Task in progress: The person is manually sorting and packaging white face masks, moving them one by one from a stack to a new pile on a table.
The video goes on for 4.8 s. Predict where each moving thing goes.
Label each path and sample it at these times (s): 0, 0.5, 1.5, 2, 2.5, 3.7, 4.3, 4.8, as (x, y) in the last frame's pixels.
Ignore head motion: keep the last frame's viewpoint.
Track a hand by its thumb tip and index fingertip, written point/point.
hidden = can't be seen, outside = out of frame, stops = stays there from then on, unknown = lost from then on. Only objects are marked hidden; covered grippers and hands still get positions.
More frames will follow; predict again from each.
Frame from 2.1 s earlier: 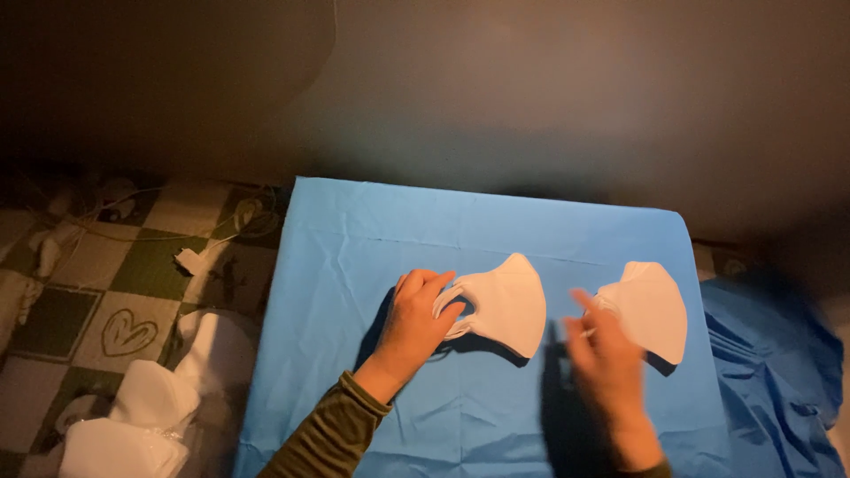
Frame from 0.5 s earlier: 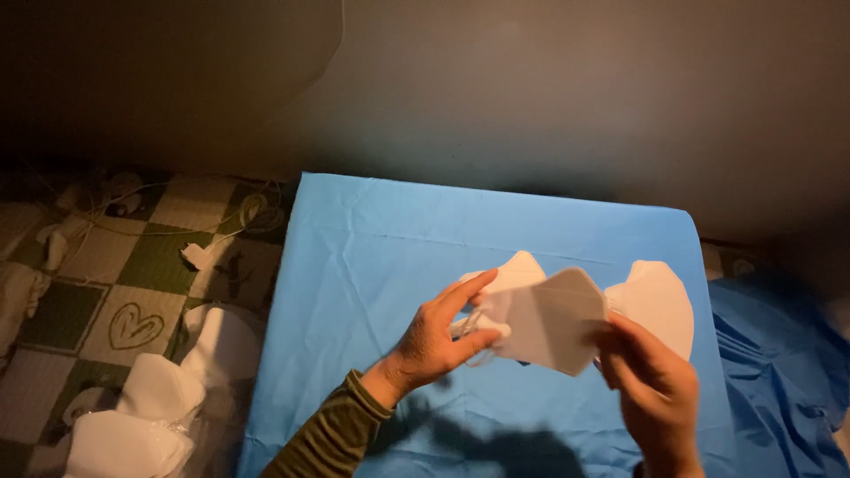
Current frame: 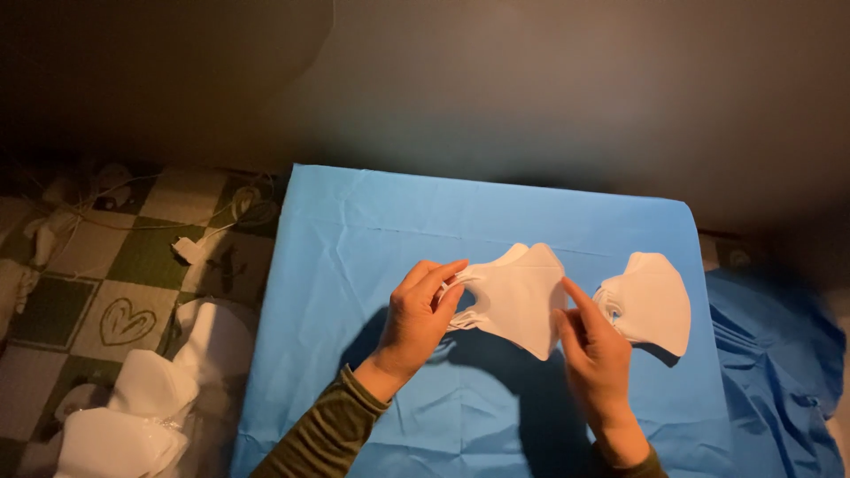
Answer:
white face mask: (651, 303) (651, 303) (651, 303) (655, 302) (564, 329) (512, 293) (518, 285) (518, 285)
left hand: (456, 287)/(464, 265) (450, 297)/(453, 267) (455, 286)/(445, 262) (456, 284)/(446, 260) (494, 333)/(474, 255) (447, 285)/(456, 264) (445, 295)/(454, 267) (444, 277)/(441, 254)
right hand: (562, 318)/(566, 285) (543, 311)/(534, 288) (658, 322)/(683, 306) (688, 321)/(692, 315) (628, 356)/(629, 341) (549, 314)/(542, 289) (554, 317)/(550, 289) (663, 322)/(705, 303)

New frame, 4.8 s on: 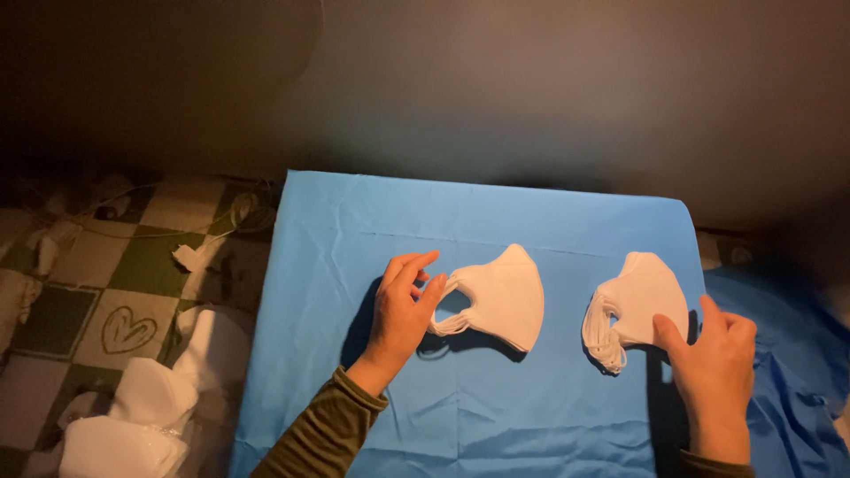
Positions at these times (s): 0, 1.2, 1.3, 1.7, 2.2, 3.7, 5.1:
white face mask: (648, 300) (539, 313) (538, 301) (510, 297) (507, 297) (508, 298) hidden
white face mask: hidden (648, 302) (648, 302) (648, 302) (648, 302) (648, 302) (518, 297)
left hand: (440, 280)/(436, 257) (471, 309)/(474, 272) (463, 300)/(467, 269) (446, 290)/(456, 269) (442, 291)/(452, 270) (448, 289)/(445, 266) (460, 295)/(465, 271)
right hand: (662, 321)/(704, 301) (597, 345)/(588, 321) (589, 333)/(591, 302) (556, 327)/(558, 289) (549, 325)/(546, 290) (668, 329)/(690, 312) (557, 329)/(566, 293)

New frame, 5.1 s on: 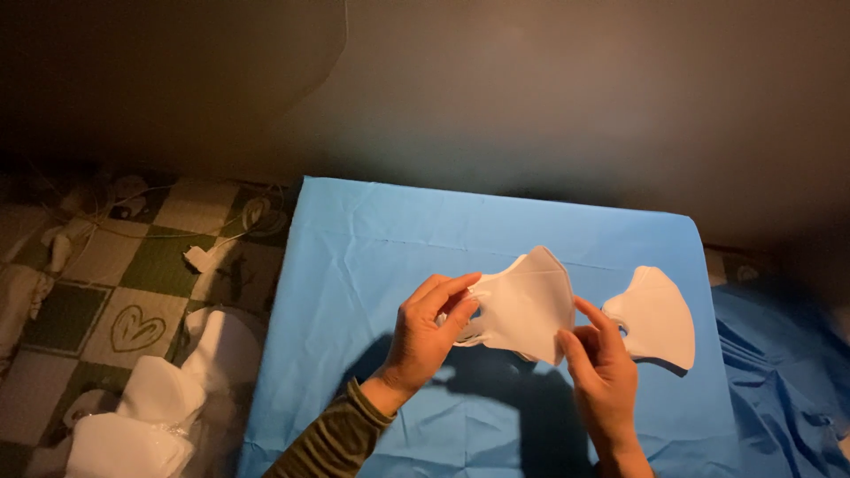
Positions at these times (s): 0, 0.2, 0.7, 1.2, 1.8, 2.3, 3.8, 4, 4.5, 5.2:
white face mask: (656, 315) (656, 315) (656, 315) (656, 315) (656, 315) (656, 315) (551, 307) (532, 304) (517, 303) (521, 299)
left hand: (470, 302)/(476, 278) (462, 297)/(468, 275) (455, 299)/(466, 278) (450, 310)/(461, 281) (460, 305)/(456, 273) (459, 301)/(456, 272) (480, 313)/(479, 273) (466, 299)/(471, 274) (453, 299)/(464, 277) (454, 308)/(461, 279)
right hand: (565, 338)/(573, 303) (556, 333)/(566, 301) (548, 333)/(548, 306) (544, 339)/(541, 311) (664, 339)/(694, 312) (669, 342)/(693, 328) (590, 348)/(590, 320) (571, 342)/(583, 304) (551, 338)/(556, 305) (546, 340)/(548, 310)

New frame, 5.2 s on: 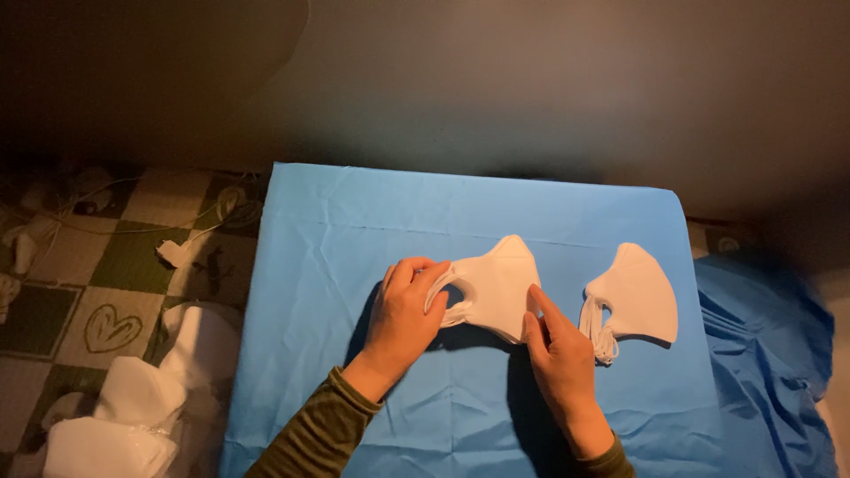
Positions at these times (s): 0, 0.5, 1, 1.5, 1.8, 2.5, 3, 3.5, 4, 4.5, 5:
white face mask: (639, 292) (639, 292) (639, 292) (643, 294) (556, 315) (505, 286) (501, 287) (548, 275) stops
white face mask: hidden hidden hidden hidden (638, 288) (638, 288) (638, 288) (638, 288) (638, 288) (637, 291) (529, 295)
left hand: (438, 293)/(444, 264) (446, 288)/(440, 260) (448, 286)/(440, 259) (458, 291)/(444, 250) (469, 334)/(449, 242) (438, 288)/(449, 265) (433, 293)/(444, 266) (445, 291)/(437, 258) (445, 289)/(435, 259) (455, 295)/(442, 254) (466, 323)/(453, 262)
right hand: (532, 321)/(534, 291) (657, 318)/(694, 290) (653, 323)/(678, 302) (692, 325)/(692, 315) (619, 355)/(622, 330) (540, 319)/(541, 289) (530, 316)/(525, 293) (617, 308)/(647, 283) (630, 319)/(675, 301) (667, 316)/(669, 315) (565, 338)/(570, 306)

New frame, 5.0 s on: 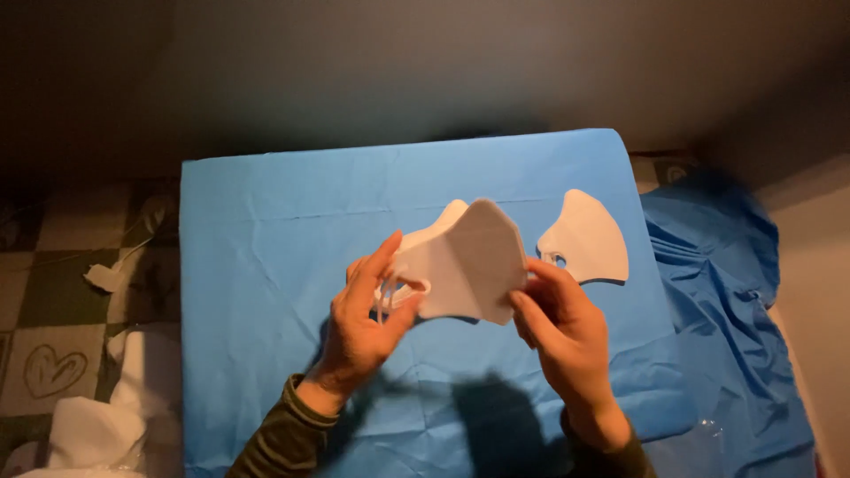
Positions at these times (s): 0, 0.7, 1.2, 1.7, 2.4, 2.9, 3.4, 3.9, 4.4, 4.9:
white face mask: (471, 262) (450, 255) (450, 256) (450, 256) (450, 256) (450, 256) hidden hidden hidden hidden
white face mask: (590, 238) (590, 238) (590, 238) (590, 238) (576, 239) (474, 253) (454, 254) stops
left hand: (418, 300)/(393, 239) (393, 272)/(392, 240) (391, 273)/(387, 238) (397, 270)/(380, 235) (399, 273)/(381, 232) (397, 277)/(386, 238) (383, 263)/(388, 243) (393, 273)/(394, 241) stops
right hand: (519, 298)/(520, 264) (487, 276)/(490, 244) (496, 273)/(497, 248) (589, 259)/(631, 231) (621, 262)/(615, 257) (519, 280)/(521, 247) (493, 271)/(499, 241) (485, 276)/(479, 251) (577, 252)/(575, 235) (589, 254)/(622, 234)

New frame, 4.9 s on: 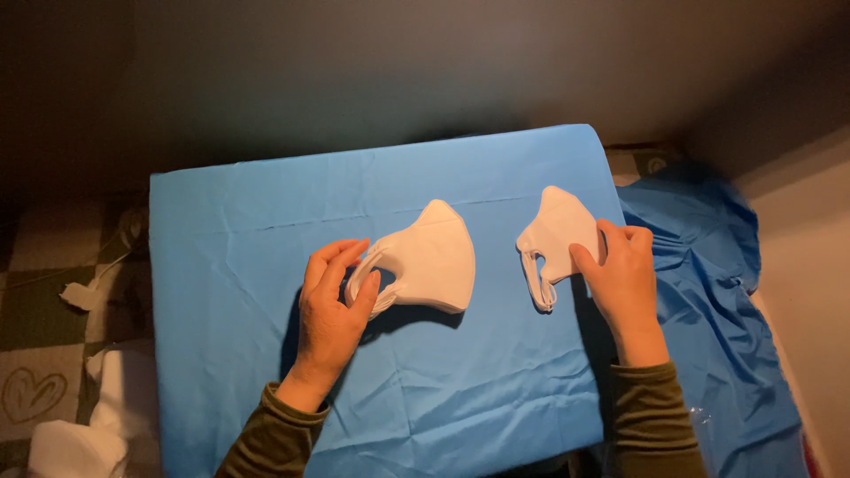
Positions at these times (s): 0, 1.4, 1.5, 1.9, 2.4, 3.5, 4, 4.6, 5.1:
white face mask: (560, 232) (431, 259) (431, 258) (429, 259) (431, 258) (431, 258) hidden hidden hidden
white face mask: hidden (553, 235) (553, 235) (553, 235) (553, 235) (555, 230) (441, 249) (430, 259) (432, 260)
right hand: (571, 250)/(603, 228) (485, 265)/(489, 234) (482, 265)/(483, 237) (473, 270)/(459, 252) (561, 245)/(575, 222) (601, 250)/(593, 235) (495, 268)/(503, 229) (474, 273)/(462, 252) (579, 256)/(609, 215)

